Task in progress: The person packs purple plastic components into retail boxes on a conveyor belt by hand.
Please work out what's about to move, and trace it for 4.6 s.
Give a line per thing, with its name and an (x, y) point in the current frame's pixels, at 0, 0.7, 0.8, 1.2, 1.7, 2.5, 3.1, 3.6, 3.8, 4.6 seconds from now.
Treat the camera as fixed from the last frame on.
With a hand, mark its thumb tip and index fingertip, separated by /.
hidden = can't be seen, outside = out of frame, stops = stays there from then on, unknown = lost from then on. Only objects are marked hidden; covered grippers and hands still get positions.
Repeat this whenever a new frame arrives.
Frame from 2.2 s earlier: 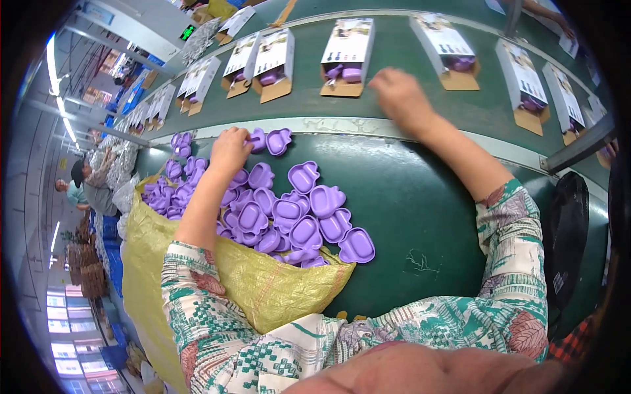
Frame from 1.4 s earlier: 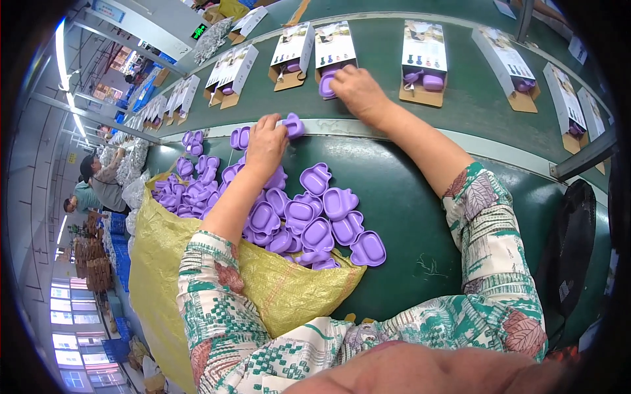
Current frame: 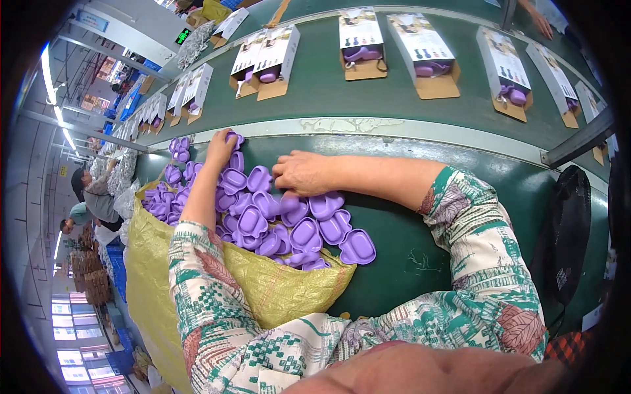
purple plastic component: (290, 198) (330, 132) (328, 124) (351, 75) (382, 64) (536, 94) (536, 94) (536, 94) (536, 94) hidden
purple plastic component: (235, 140) (293, 144) (294, 144) (314, 94) (361, 57) (505, 75) (505, 75) (505, 75) (505, 75) hidden
purple plastic component: hidden hidden hidden hidden hidden (320, 131) (347, 74) (398, 69) stops
purple plastic component: hidden hidden hidden hidden hidden (289, 162) (293, 159) (321, 76) (333, 66) (470, 73)
purple plastic component: hidden hidden hidden hidden hidden hidden (358, 140) (358, 140) (353, 134) (332, 112)
left hand: (234, 138)/(229, 130) (295, 166)/(292, 148) (295, 163)/(295, 152) (308, 104)/(306, 101) (344, 56)/(336, 51) (297, 167)/(296, 151) (286, 174)/(288, 164) (310, 83)/(313, 78) (326, 67)/(325, 63) (226, 138)/(212, 130)
right hand: (287, 198)/(283, 188) (323, 129)/(328, 114) (336, 147)/(336, 133) (359, 87)/(355, 83) (385, 61)/(382, 57) (327, 151)/(319, 146) (350, 87)/(344, 83) (340, 118)/(353, 108) (343, 151)/(348, 139) (341, 120)/(340, 114)

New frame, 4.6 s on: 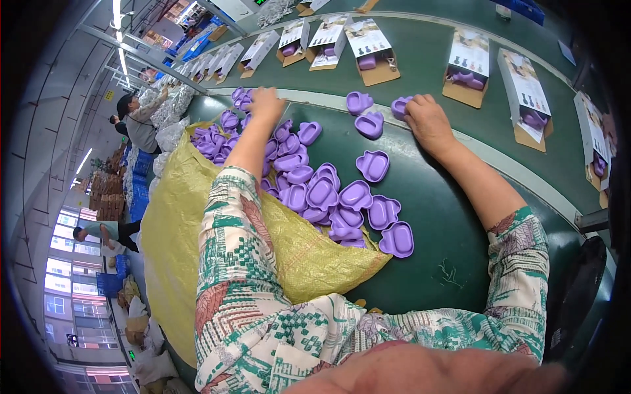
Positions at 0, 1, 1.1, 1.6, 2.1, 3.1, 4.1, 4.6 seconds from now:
purple plastic component: (401, 107) (439, 77) (452, 79) (492, 94) (492, 94) (492, 94) hidden hidden
purple plastic component: (359, 101) (359, 101) (359, 101) (359, 101) (359, 101) (468, 81) (524, 94) (524, 94)
purple plastic component: (370, 124) (370, 124) (370, 124) (411, 128) (460, 72) (518, 106) stops
purple plastic component: hidden hidden hidden (368, 158) (368, 154) (375, 133) (438, 71) (479, 86)
left hand: (286, 101)/(274, 90) (357, 142)/(352, 124) (370, 150)/(369, 130) (373, 139)/(373, 136) (354, 167)/(357, 157) (355, 148)/(358, 140) (421, 70)/(418, 68) (335, 121)/(336, 113)
right hand: (407, 118)/(408, 111) (449, 80)/(450, 76) (459, 75)/(460, 71) (415, 132)/(415, 128) (463, 74)/(463, 72) (464, 82)/(462, 78) (446, 73)/(447, 68) (399, 130)/(393, 124)

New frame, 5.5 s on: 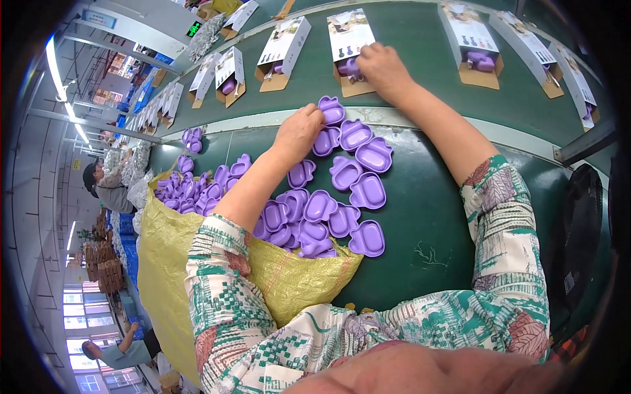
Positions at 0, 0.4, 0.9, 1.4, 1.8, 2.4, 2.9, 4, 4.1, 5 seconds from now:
purple plastic component: (350, 67) (394, 62) (394, 62) (394, 62) (394, 62) hidden hidden hidden hidden hidden
purple plastic component: (330, 110) (349, 102) (341, 90) (349, 81) (347, 86) (366, 60) (523, 79) (523, 79) (523, 79) hidden
purple plastic component: (325, 140) (334, 123) (327, 69) (365, 54) (365, 54) (365, 54) (365, 54) hidden hidden hidden
purple plastic component: (355, 135) (355, 135) (355, 135) (355, 135) (355, 135) (355, 135) (352, 127) hidden hidden (325, 89)
purple plastic component: (368, 190) (368, 190) (368, 190) (368, 190) (368, 190) (368, 190) (364, 170) (409, 48) stops
left hand: (322, 125)/(320, 122) (330, 135)/(327, 126) (321, 79)/(317, 76) (342, 70)/(337, 68) (357, 153)/(358, 147) (365, 183)/(372, 172) (356, 192)/(357, 187) (381, 86)/(383, 67) (386, 104)/(391, 83) (294, 183)/(294, 160)
right hand: (364, 69)/(362, 65) (351, 103)/(348, 95) (350, 98)/(346, 96) (352, 96)/(347, 93) (343, 97)/(341, 93) (361, 71)/(359, 70) (343, 115)/(346, 106) (343, 119)/(336, 110) (350, 111)/(343, 102) (339, 95)/(341, 88)

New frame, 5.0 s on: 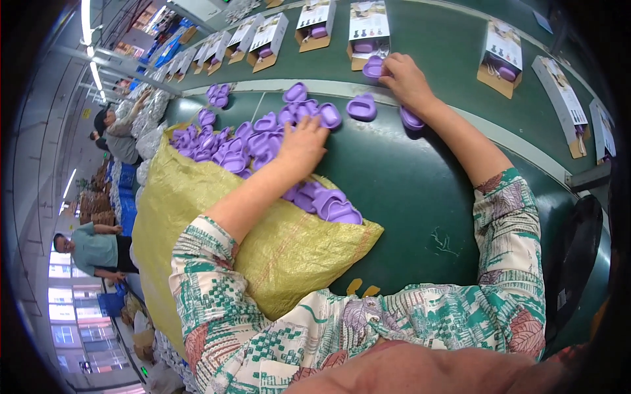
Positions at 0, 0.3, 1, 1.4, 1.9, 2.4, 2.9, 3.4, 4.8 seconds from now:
purple plastic component: (374, 68) (394, 56) (445, 61) (445, 61) (445, 61) (445, 61) hidden hidden hidden
purple plastic component: (411, 118) (411, 118) (409, 114) (400, 61) (441, 43) (441, 43) (441, 43) (441, 43) hidden
purple plastic component: (362, 107) (362, 107) (362, 107) (362, 107) (381, 104) (409, 52) (512, 71) stops
purple plastic component: (295, 94) (295, 94) (295, 94) (295, 94) (295, 94) (295, 94) (353, 88) (393, 37) (429, 48)
purple plastic component: (328, 115) (373, 130) stops
purple plastic component: hidden hidden hidden hidden (351, 116) (351, 116) (351, 116) (351, 116) (360, 99)
left hand: (320, 152)/(324, 130) (300, 105)/(289, 90) (342, 112)/(331, 89) (356, 126)/(346, 99) (357, 125)/(348, 98) unknown
right hand: (381, 78)/(385, 72) (400, 64)/(402, 58) (412, 134)/(416, 121) (407, 69)/(402, 66) (389, 116)/(388, 103) (406, 58)/(404, 55) (363, 93)/(361, 90) (397, 40)/(397, 40) (381, 81)/(375, 76)

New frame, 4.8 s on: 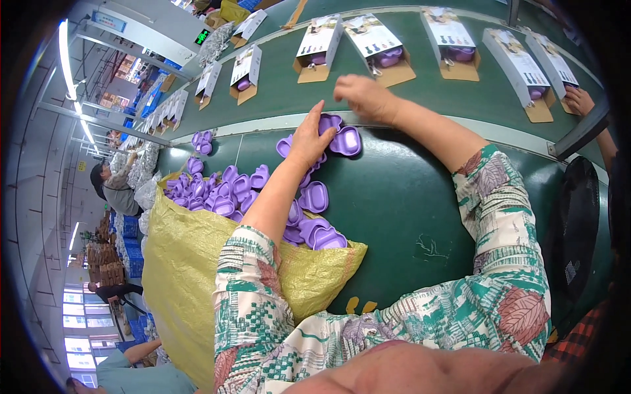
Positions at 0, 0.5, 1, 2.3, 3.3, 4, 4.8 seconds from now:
purple plastic component: (346, 141) (346, 141) (346, 141) (357, 118) hidden hidden hidden
purple plastic component: (329, 125) (333, 98) (382, 49) (482, 58) hidden hidden hidden
purple plastic component: hidden hidden hidden hidden (285, 146) (305, 130) (485, 50)
left hand: (335, 131)/(321, 102) (317, 168)/(300, 141) (331, 147)/(315, 122) (270, 155)/(267, 155) (317, 134)/(313, 132) (274, 144)/(263, 135) (285, 145)/(284, 134)
right hand: (348, 102)/(341, 99) (349, 100)/(346, 97) (392, 46)/(391, 42) (370, 123)/(372, 117) (343, 113)/(329, 111) (350, 118)/(346, 108) (365, 71)/(357, 66)

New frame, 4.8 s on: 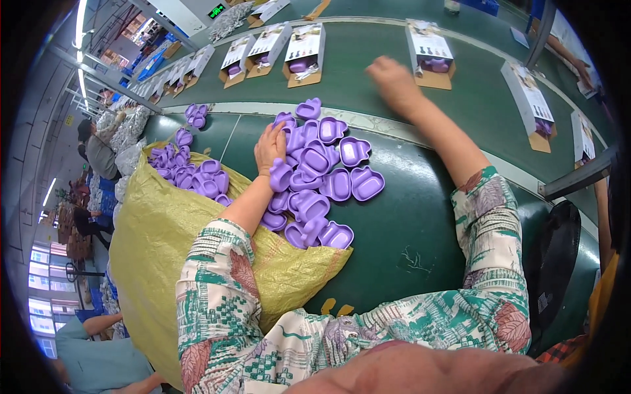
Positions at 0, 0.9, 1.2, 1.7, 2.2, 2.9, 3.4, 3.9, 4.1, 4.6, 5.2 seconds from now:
purple plastic component: (309, 108) (358, 68) (385, 70) (385, 70) (385, 70) (385, 70) hidden hidden hidden hidden hidden
purple plastic component: (332, 129) (332, 129) (334, 131) (348, 70) (515, 103) (515, 103) (515, 103) (515, 103) (515, 103) hidden hidden
purple plastic component: (311, 132) (311, 132) (311, 132) (311, 132) (311, 132) (373, 70) (472, 87) stops
purple plastic component: (354, 151) (354, 151) (354, 151) (354, 151) (354, 151) (354, 151) (354, 151) (356, 138) (355, 140) (358, 65) (419, 63)
right hand: (378, 79)/(372, 73) (366, 64)/(362, 61) (353, 131)/(345, 128) (352, 75)/(349, 72) (348, 86)/(340, 82) (374, 74)/(372, 74) (377, 84)/(370, 79) (359, 133)/(355, 130) (361, 142)/(358, 138) (363, 69)/(362, 68) (375, 202)/(372, 189)

